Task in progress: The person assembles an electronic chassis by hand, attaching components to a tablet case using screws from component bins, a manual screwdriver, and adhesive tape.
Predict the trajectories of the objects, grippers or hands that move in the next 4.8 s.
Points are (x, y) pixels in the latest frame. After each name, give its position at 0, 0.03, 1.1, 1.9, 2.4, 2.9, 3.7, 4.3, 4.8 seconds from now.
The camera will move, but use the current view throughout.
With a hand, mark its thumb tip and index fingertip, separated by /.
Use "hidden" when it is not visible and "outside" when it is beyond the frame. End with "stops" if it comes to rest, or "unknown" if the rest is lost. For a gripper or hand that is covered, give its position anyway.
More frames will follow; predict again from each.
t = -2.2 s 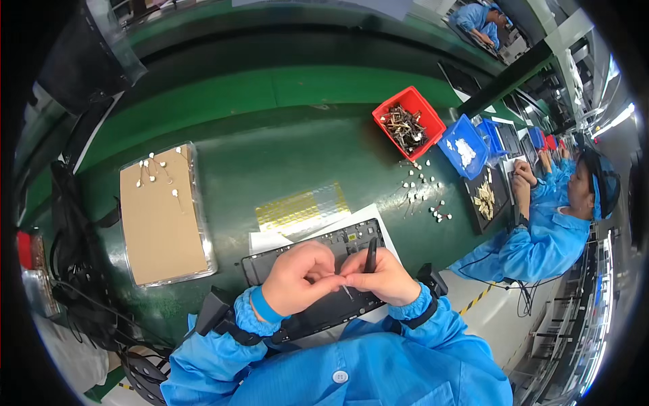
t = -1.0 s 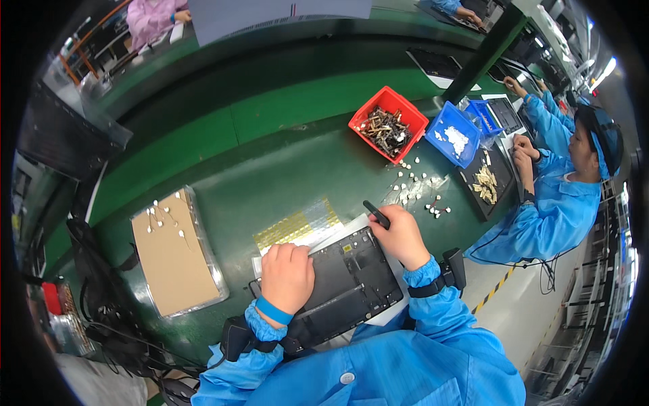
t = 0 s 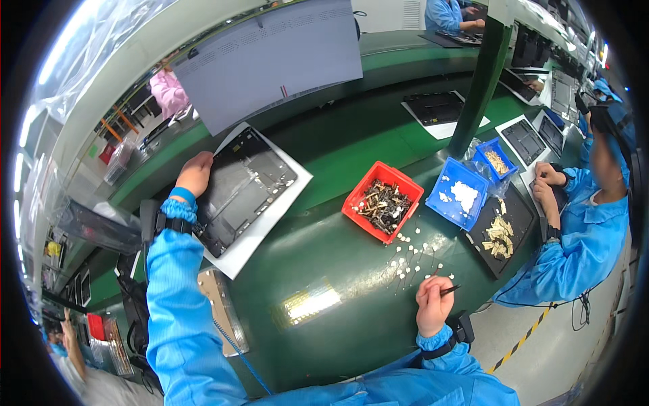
black tweezers: (447, 290) (447, 293) (455, 279) (462, 274) (473, 272) (461, 258) (458, 259) (429, 218) (449, 291)
black tablet case with white foam sheet: (241, 191) (242, 189) (189, 222) stops
small white disc with wire leads: hidden hidden (446, 278) (452, 279) (462, 275) (454, 262) (450, 259) (438, 263) hidden
left hand: (209, 158)/(210, 156) (212, 157)/(213, 155) (430, 314)/(438, 296) (430, 315)/(440, 292) (431, 313)/(442, 291) (434, 315)/(443, 295) (450, 306)/(451, 284) (415, 309)/(425, 296) (432, 288)/(442, 273)
right hand: (433, 284)/(429, 285) (432, 285)/(428, 286) (449, 280)/(454, 278) (455, 279)/(456, 275) (467, 277)/(464, 270) (458, 263)/(459, 258) (458, 261)/(459, 256) (430, 224)/(431, 218) (448, 292)/(445, 284)

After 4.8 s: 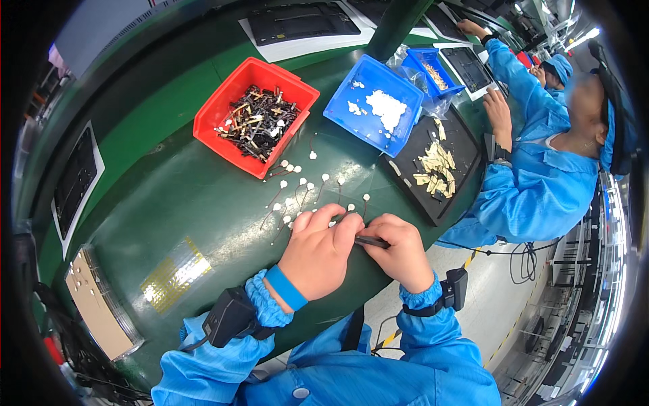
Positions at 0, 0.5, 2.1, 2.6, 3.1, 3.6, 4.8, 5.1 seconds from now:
black tweezers: (370, 242) (365, 235) (312, 217) (314, 218) (307, 205) (410, 188) (282, 338) (283, 338)
black tablet case with white foam sheet: (302, 22) (302, 22) (302, 22) (194, 41) (123, 100) hidden (218, 339) (211, 344)
left hand: (344, 242)/(358, 220) (340, 235)/(355, 209) (212, 88)/(219, 77) (157, 97)/(161, 94) (103, 112)/(99, 126) unknown
right hand: (368, 243)/(364, 233) (365, 242)/(362, 232) (274, 235)/(273, 223) (275, 231)/(273, 226) (267, 228)/(269, 219) (354, 195)/(357, 185) (281, 347)/(286, 337) (281, 346)/(288, 337)

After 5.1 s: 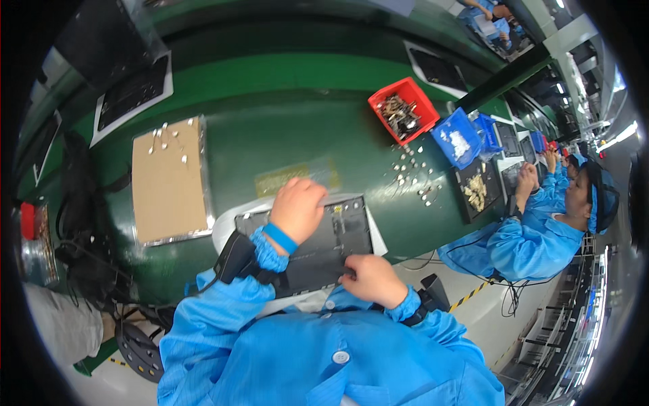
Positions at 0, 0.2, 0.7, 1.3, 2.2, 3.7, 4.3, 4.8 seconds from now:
black tweezers: (349, 272) (384, 227) (392, 97) (404, 93) (396, 198) (410, 181) (366, 191) (366, 194)
left hand: (316, 205)/(321, 196) (314, 211)/(318, 201) (316, 216)/(321, 204) (316, 214)/(321, 204) (318, 208)/(322, 199) (322, 218)/(326, 207) stops
right hand: (345, 278)/(353, 272) (370, 233)/(375, 222) (390, 106)/(396, 104) (397, 105)/(401, 103) (365, 206)/(373, 208) (393, 176)/(389, 182) (344, 195)/(353, 187) (346, 195)/(353, 191)

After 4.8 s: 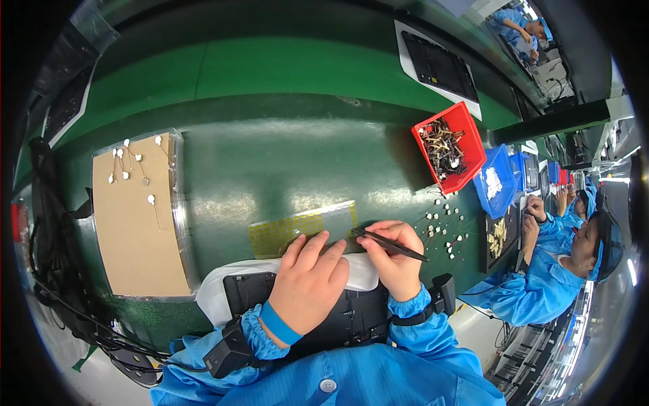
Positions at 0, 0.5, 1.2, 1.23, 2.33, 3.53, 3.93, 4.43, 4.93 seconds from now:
black tweezers: (390, 245) (391, 246) (392, 245) (392, 245) (379, 273) (381, 274) (377, 278) (367, 275) (393, 278)
right hand: (365, 242)/(376, 238) (366, 242)/(375, 238) (363, 240)/(374, 238) (363, 241)/(374, 238) (349, 271)/(363, 267) (350, 271)/(366, 269) (345, 272)/(359, 268) (337, 271)/(349, 270) (369, 270)/(388, 269)

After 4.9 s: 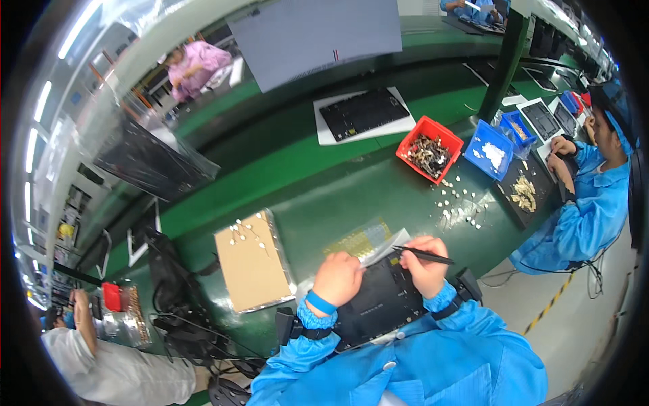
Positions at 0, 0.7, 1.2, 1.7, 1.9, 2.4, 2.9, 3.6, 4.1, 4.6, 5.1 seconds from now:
black tweezers: (424, 255) (449, 235) (448, 235) (441, 241) (455, 248) (481, 218) (519, 211) (421, 314) (423, 296) (417, 231) (420, 239)
black tablet case with white foam sheet: (373, 298) (242, 163) stops
black tablet case with white foam sheet: (363, 113) (363, 113) (363, 113) (350, 108) (358, 86) (335, 212) (396, 296) (384, 302) stops
left hand: (359, 270)/(351, 266) (217, 168)/(217, 170) (306, 153)/(297, 150) (297, 130)/(289, 132) (296, 94)/(289, 99) (191, 155)/(203, 124) (411, 250)/(401, 243) (394, 251)/(391, 243) (390, 258)/(388, 248) (388, 269)/(387, 245) (389, 273)/(388, 247)
right hand: (404, 254)/(417, 249) (432, 233)/(444, 227) (430, 233)/(444, 228) (422, 239)/(431, 233) (441, 236)/(443, 235) (484, 221)/(484, 213) (498, 210)/(500, 208) (426, 316)/(427, 311) (422, 303)/(427, 298) (401, 238)/(403, 228) (403, 243)/(410, 236)

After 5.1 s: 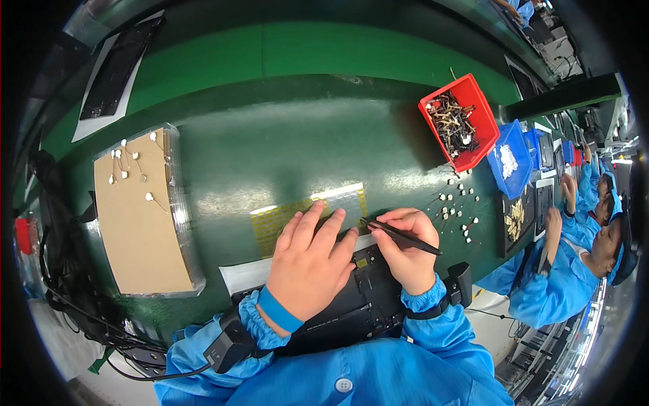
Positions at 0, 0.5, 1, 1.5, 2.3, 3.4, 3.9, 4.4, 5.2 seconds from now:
black tweezers: (404, 236) (404, 237) (396, 269) (392, 269) (391, 268) (387, 272) (439, 249) (446, 110) (390, 308)
black tablet case with white foam sheet: (330, 302) (330, 302) (323, 303) (323, 303) (326, 304) (322, 303) (332, 297) (329, 289) (323, 295)
left hand: (345, 268)/(356, 234) (344, 269)/(354, 234) (316, 272)/(321, 255) (312, 271)/(314, 266) (313, 280)/(327, 268) (305, 272)/(307, 250) (309, 272)/(306, 258) (306, 269)/(299, 267) (314, 265)/(301, 265)
right hand: (376, 232)/(390, 226) (376, 231)/(389, 227) (367, 271)/(382, 261) (360, 271)/(375, 263) (361, 269)/(376, 261) (354, 274)/(368, 265) (406, 238)/(415, 232) (444, 120)/(446, 117) (383, 285)/(383, 279)

